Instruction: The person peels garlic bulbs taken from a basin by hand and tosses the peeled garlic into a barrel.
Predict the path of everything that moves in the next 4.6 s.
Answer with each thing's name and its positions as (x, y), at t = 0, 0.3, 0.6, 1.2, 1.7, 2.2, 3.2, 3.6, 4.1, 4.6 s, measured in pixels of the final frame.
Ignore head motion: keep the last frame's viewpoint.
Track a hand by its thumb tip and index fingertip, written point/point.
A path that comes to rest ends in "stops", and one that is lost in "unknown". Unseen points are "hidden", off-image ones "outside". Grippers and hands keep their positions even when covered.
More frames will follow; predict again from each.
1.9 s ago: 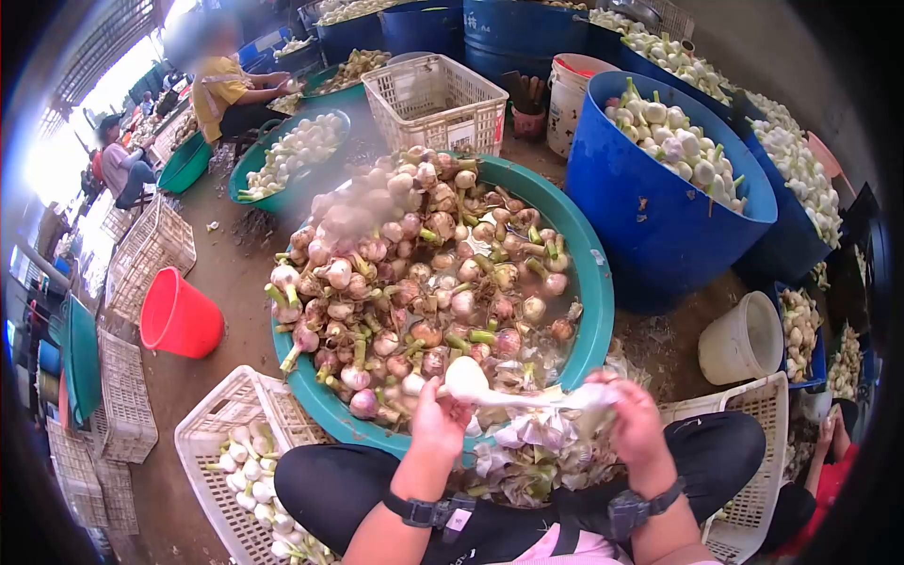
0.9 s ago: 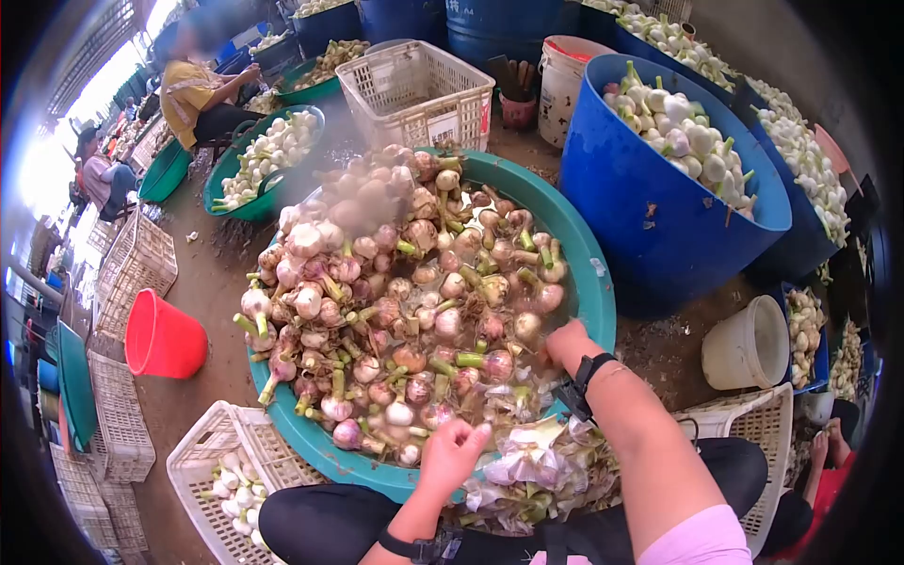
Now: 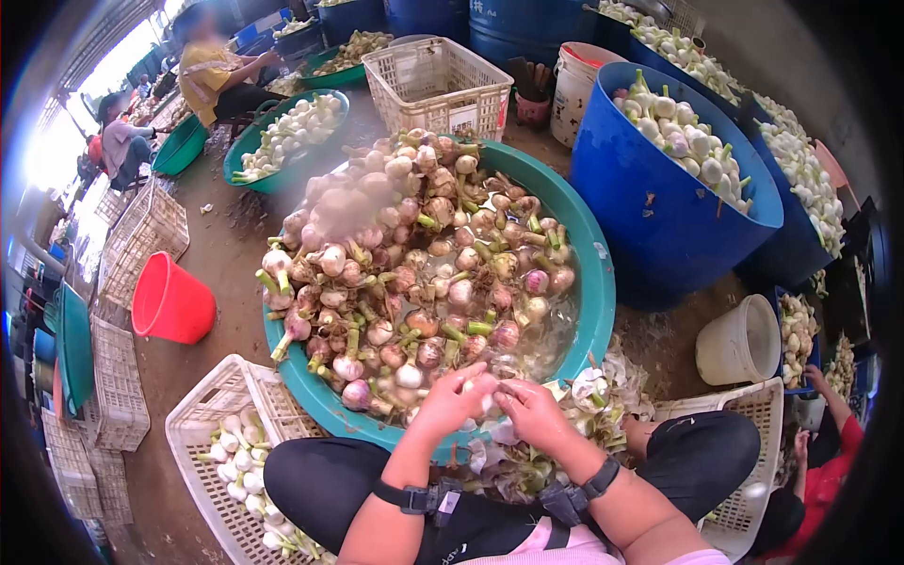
garlic bulb: (487, 398) (514, 383) (454, 365) (537, 390) (497, 389) (492, 387) hidden hidden hidden hidden
garlic bulb: (535, 307) (535, 307) (535, 307) (535, 307) (535, 307) (535, 307) (535, 307) (496, 342) (484, 399) (518, 397)
left hand: (484, 380)/(486, 360) (505, 404)/(512, 379) (434, 361)/(449, 358) (542, 410)/(529, 369) (510, 399)/(499, 366) (520, 410)/(506, 379) (487, 365)/(473, 349) (489, 356)/(468, 339) (479, 374)/(490, 375) (496, 407)/(509, 378)
right hand: (504, 385)/(496, 386) (527, 365)/(513, 371) (589, 384)/(570, 376) (637, 346)/(618, 333) (688, 362)/(680, 358) (587, 400)/(583, 389) (552, 280)/(544, 264) (498, 363)/(493, 331) (499, 395)/(499, 401) (517, 375)/(506, 380)

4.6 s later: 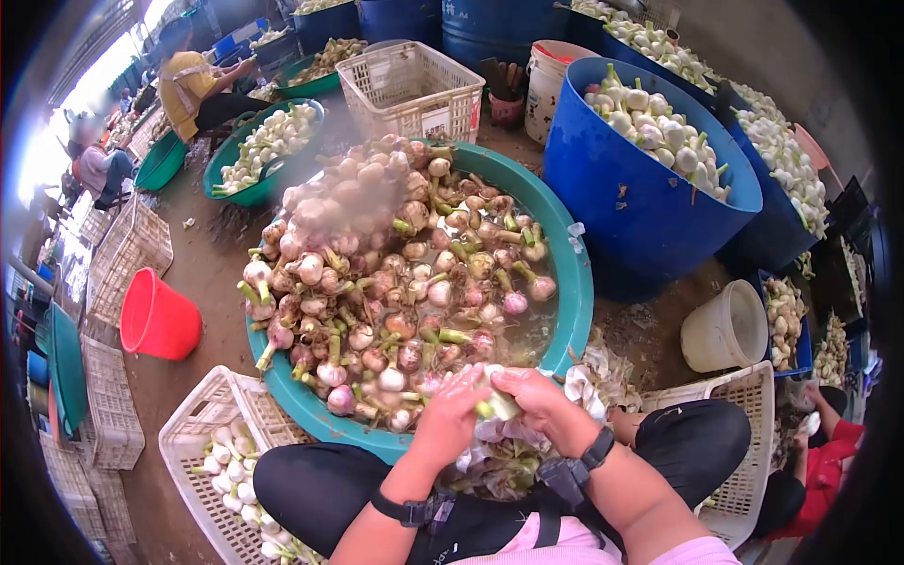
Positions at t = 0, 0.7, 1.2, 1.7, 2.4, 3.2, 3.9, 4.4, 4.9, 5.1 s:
garlic bulb: (496, 394) (442, 378) (421, 382) (639, 193) hidden hidden hidden hidden hidden hidden
garlic bulb: hidden hidden hidden hidden (438, 389) (496, 393) (448, 378) (494, 368) hidden hidden
left hand: (475, 404)/(485, 376) (408, 362)/(422, 366) (393, 368)/(415, 372) (384, 361)/(429, 359) (421, 358)/(435, 358) (480, 409)/(497, 378) (410, 364)/(429, 365) (427, 362)/(436, 358) (443, 354)/(445, 355) (463, 345)/(460, 352)
right hand: (494, 373)/(484, 378) (572, 391)/(581, 367) (558, 413)/(559, 392) (596, 228)/(562, 236) (461, 383)/(461, 362) (499, 370)/(493, 381) (529, 380)/(542, 373) (518, 331)/(481, 348) (506, 300)/(501, 292) (508, 278)/(535, 253)

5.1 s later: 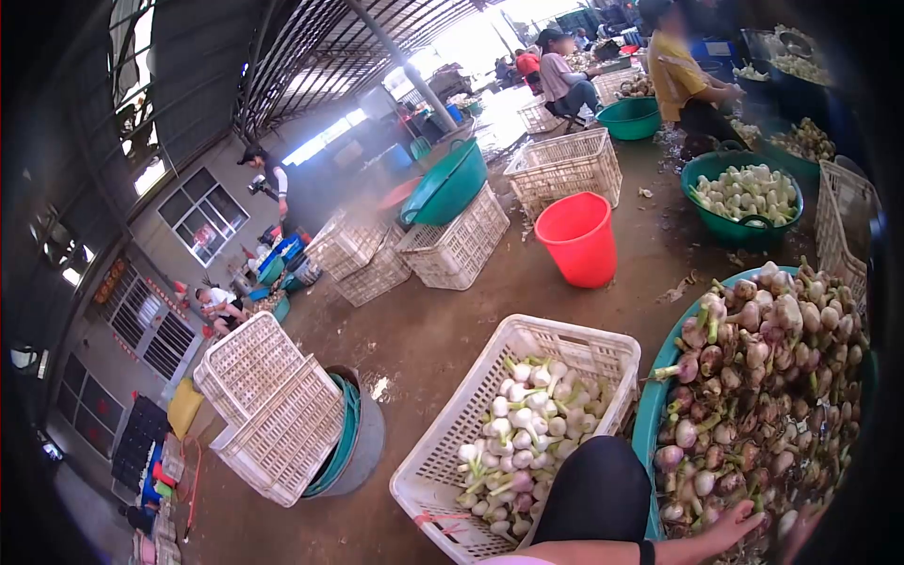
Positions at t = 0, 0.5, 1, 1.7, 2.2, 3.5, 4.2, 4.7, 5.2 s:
garlic bulb: hidden hidden hidden (742, 563) (749, 497) (746, 525) hidden hidden hidden
garlic bulb: hidden hidden hidden hidden hidden hidden (777, 523) (745, 522) (738, 544)
left hand: (761, 517)/(751, 518) (753, 538)/(749, 532) (751, 541)/(753, 534) outside/(756, 542) (744, 484)/(746, 488) (752, 486)/(754, 515) (753, 504)/(748, 506) (759, 520)/(761, 508) (744, 550)/(753, 535)

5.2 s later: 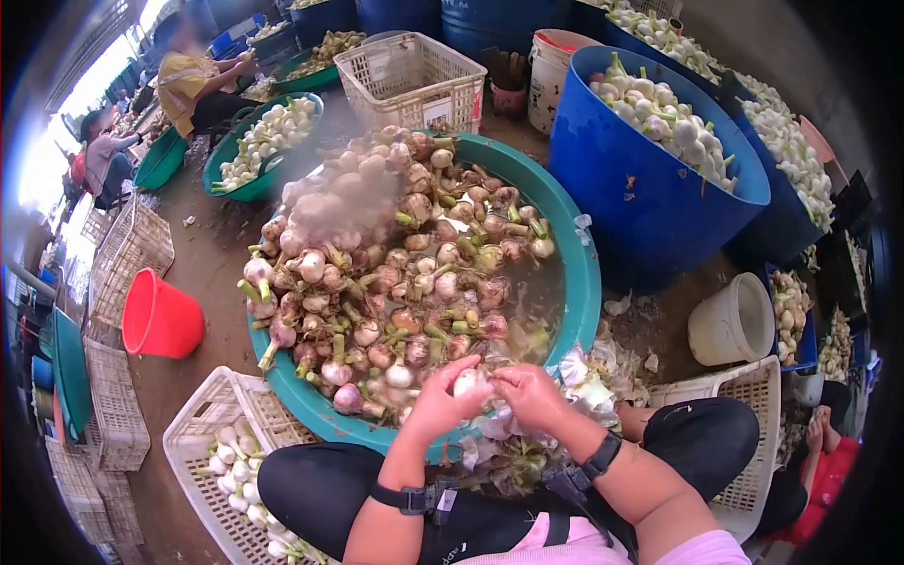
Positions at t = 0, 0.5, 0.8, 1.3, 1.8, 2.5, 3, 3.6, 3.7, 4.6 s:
garlic bulb: (470, 384) (448, 356) (431, 369) (432, 371) (442, 375) (510, 382) hidden hidden hidden hidden
left hand: (481, 382)/(477, 361) (427, 356)/(433, 347) (404, 360)/(422, 359) (410, 362)/(425, 360) (415, 360)/(437, 358) (429, 365)/(467, 378) (433, 355)/(442, 360) (460, 366)/(451, 352) (472, 372)/(466, 359) (446, 367)/(453, 356)
right hand: (488, 381)/(492, 385) (514, 409)/(502, 406) (610, 361)/(615, 340) (548, 359)/(560, 357) (555, 343)/(549, 376) (530, 343)/(514, 353) (483, 330)/(481, 322) (484, 393)/(486, 387) (494, 391)/(497, 390) (528, 403)/(512, 392)

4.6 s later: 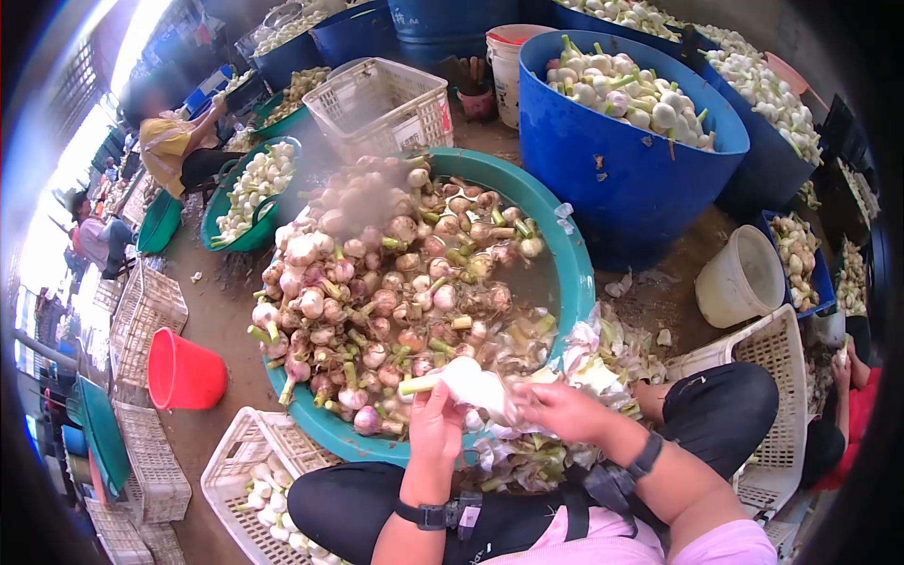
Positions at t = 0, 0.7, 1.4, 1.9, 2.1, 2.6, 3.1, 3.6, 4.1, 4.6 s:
garlic bulb: (462, 380) (492, 295) (619, 268) hidden hidden hidden hidden hidden hidden hidden
garlic bulb: hidden hidden hidden (463, 323) (445, 366) (453, 390) (497, 399) (411, 374) (484, 372) hidden
left hand: (440, 376)/(447, 365) (452, 280)/(482, 284) (522, 312)/(504, 290) (451, 304)/(461, 304) (421, 345)/(437, 339) (428, 369)/(446, 362) (489, 420)/(497, 388) (374, 373)/(406, 363) (394, 372)/(393, 360) (418, 362)/(425, 362)
right hand: (519, 400)/(505, 391) (628, 290)/(625, 287) (616, 265)/(618, 262) (565, 260)/(555, 264) (475, 375)/(483, 380) (479, 375)/(474, 388) (495, 371)/(488, 382) (593, 340)/(587, 336) (475, 375)/(479, 354) (479, 329)/(495, 335)

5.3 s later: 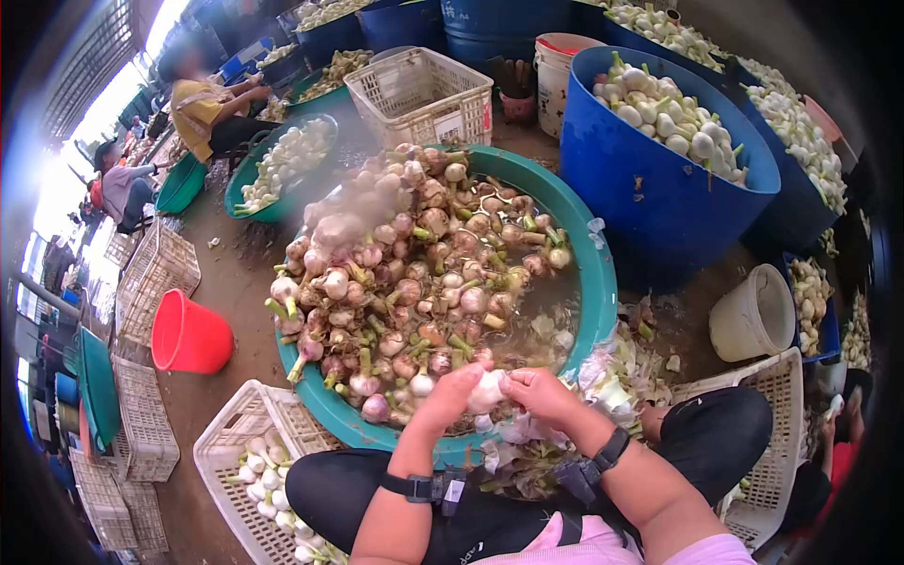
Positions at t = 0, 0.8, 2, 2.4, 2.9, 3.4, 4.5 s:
garlic bulb: (487, 388) (425, 377) hidden hidden hidden hidden hidden
garlic bulb: hidden hidden (450, 377) (473, 381) (503, 375) (450, 364) (515, 388)
left hand: (486, 380)/(491, 357) (403, 360)/(423, 355) (433, 349)/(451, 357) (456, 347)/(481, 351) (488, 396)/(503, 367) (419, 359)/(434, 357) (505, 404)/(512, 371)
right hand: (504, 377)/(498, 390) (561, 346)/(563, 333) (467, 389)/(469, 385) (491, 380)/(490, 394) (521, 358)/(508, 364) (498, 396)/(500, 356) (521, 371)/(511, 379)

